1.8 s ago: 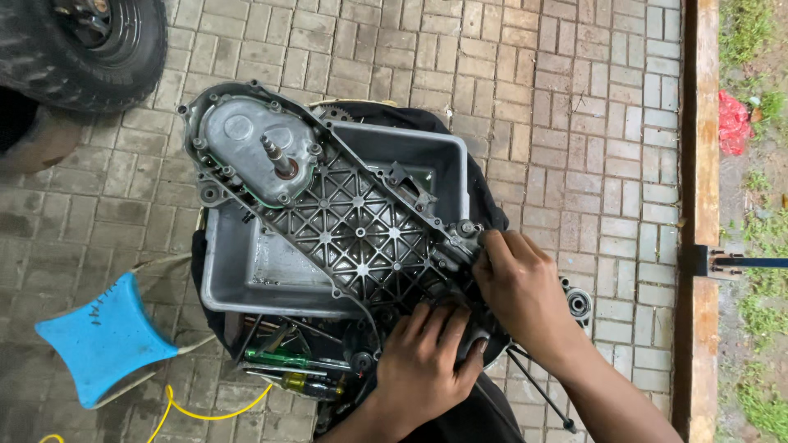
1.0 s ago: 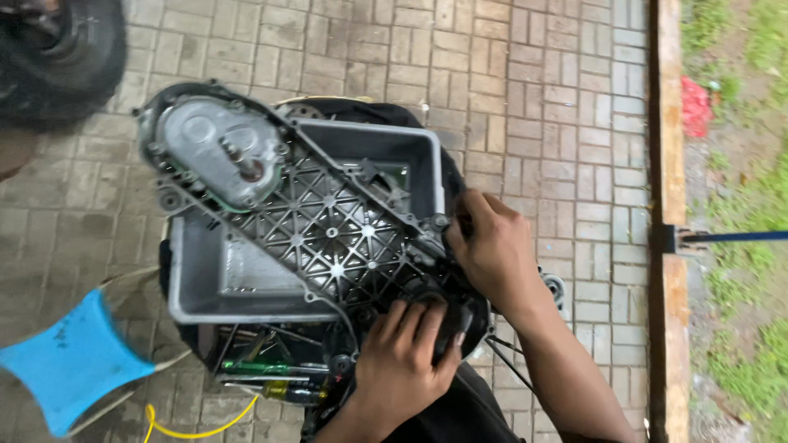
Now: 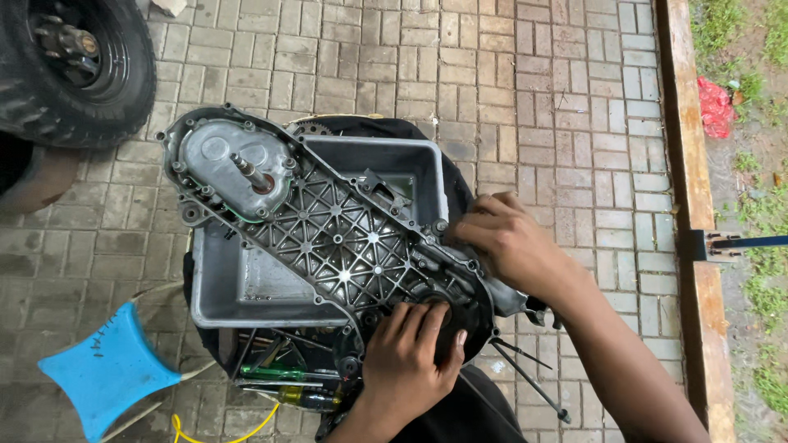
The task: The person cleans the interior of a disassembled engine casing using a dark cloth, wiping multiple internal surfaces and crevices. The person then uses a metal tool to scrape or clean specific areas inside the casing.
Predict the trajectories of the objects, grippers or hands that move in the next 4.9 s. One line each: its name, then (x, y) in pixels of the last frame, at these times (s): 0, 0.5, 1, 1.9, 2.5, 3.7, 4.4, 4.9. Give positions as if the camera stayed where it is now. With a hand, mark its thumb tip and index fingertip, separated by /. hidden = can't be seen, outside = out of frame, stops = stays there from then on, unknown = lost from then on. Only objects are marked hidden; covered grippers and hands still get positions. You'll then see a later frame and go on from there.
small dark cloth: (452, 235) (469, 232) (471, 232) (456, 242) (464, 239) (474, 243) (491, 251) (501, 268)
right hand: (463, 241)/(454, 242) (474, 237)/(465, 228) (471, 249)/(471, 232) (484, 249)/(454, 248) (467, 244)/(466, 241) (476, 252)/(471, 243) (488, 255)/(486, 252) (508, 273)/(506, 268)

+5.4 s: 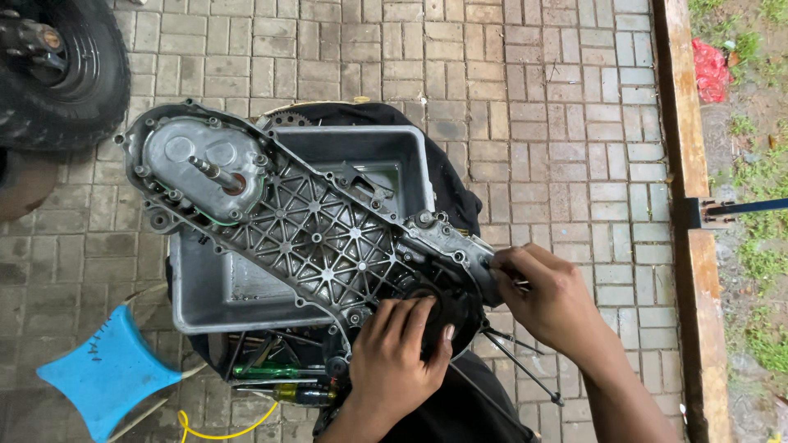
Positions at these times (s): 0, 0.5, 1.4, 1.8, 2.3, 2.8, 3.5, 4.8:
small dark cloth: (491, 265) (487, 258) (494, 262) (493, 267) (482, 249) (495, 274) (496, 275) (487, 254)
right hand: (501, 275)/(496, 267) (497, 266)/(489, 255) (503, 269)/(500, 258) (501, 276)/(497, 270) (490, 252)/(482, 246) (503, 284)/(504, 279) (500, 281)/(503, 273) (490, 255)/(489, 259)

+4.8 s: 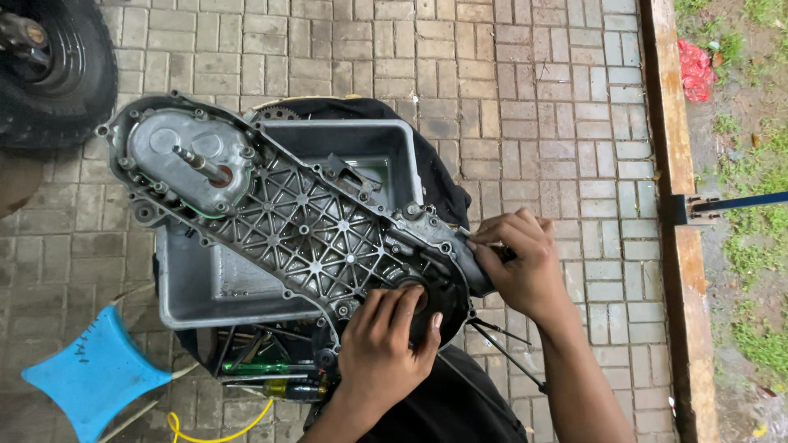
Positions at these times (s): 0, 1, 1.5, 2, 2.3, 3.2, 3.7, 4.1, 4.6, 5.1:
small dark cloth: (473, 244) (473, 257) (473, 259) (474, 258) (488, 253) (474, 249) (464, 248) (468, 245) (472, 244) (477, 245)
right hand: (476, 245)/(475, 248) (482, 261)/(476, 261) (482, 257)/(477, 265) (480, 260)/(475, 259) (493, 258)/(488, 253) (485, 254)/(478, 251) (476, 251)/(469, 251) (486, 243)/(476, 250) (483, 241)/(479, 249) (478, 250)/(481, 248)

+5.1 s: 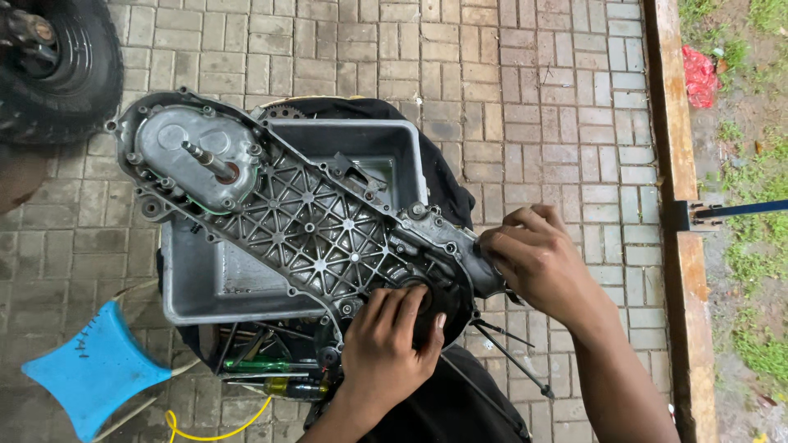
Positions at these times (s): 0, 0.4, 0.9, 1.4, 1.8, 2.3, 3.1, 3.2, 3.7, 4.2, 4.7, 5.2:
small dark cloth: (481, 246) (480, 248) (474, 253) (489, 257) (502, 264) (490, 263) (478, 265) (475, 264) (479, 271) (479, 275) (470, 264) (480, 270)
right hand: (483, 251)/(486, 249) (480, 258)/(491, 258) (476, 261)/(488, 266) (497, 264)/(493, 261) (503, 275)/(506, 263) (498, 269)/(491, 265) (485, 276)/(474, 267) (487, 275)/(475, 261) (494, 285)/(480, 262) (483, 284)/(481, 265) (477, 267)/(469, 257) (487, 282)/(485, 259)

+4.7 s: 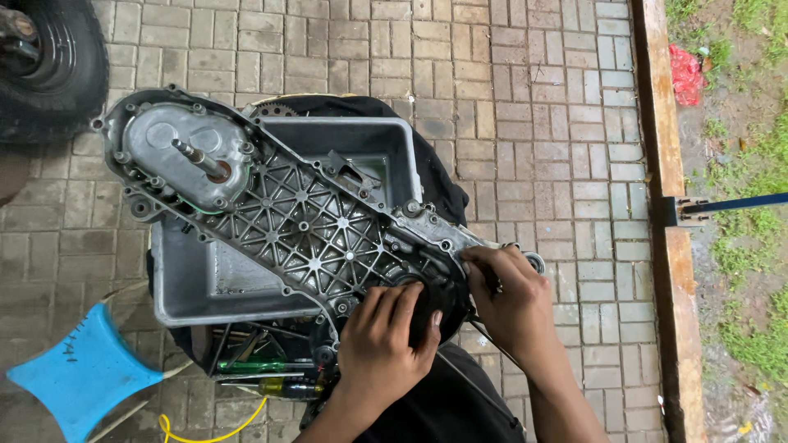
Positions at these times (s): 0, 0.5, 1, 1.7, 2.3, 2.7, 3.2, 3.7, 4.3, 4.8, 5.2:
small dark cloth: (467, 262) (477, 267) (470, 266) (461, 253) (464, 260) (458, 243) (456, 250) (458, 249) (459, 247) (451, 244) (451, 248)
right hand: (473, 265)/(465, 254) (484, 280)/(482, 257) (476, 273)/(475, 260) (469, 255)/(466, 249) (470, 265)/(470, 257) (467, 246)/(463, 241) (478, 253)/(460, 258) (488, 248)/(463, 253) (469, 249)/(463, 247) (457, 247)/(460, 243) (464, 251)/(462, 251)

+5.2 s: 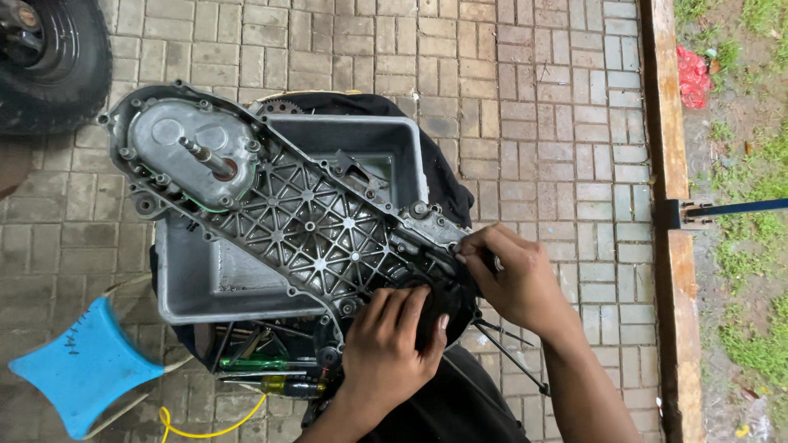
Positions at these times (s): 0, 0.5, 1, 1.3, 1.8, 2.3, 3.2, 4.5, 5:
small dark cloth: (459, 251) (463, 266) (458, 248) (459, 246) (469, 260) (467, 268) (463, 253) (463, 256) (443, 237)
right hand: (472, 254)/(470, 254) (471, 267)/(476, 270) (456, 249)/(474, 250) (459, 249)/(478, 248) (461, 263)/(484, 263) (461, 270)/(484, 275) (453, 256)/(481, 258) (454, 260)/(485, 268) (435, 240)/(459, 243)

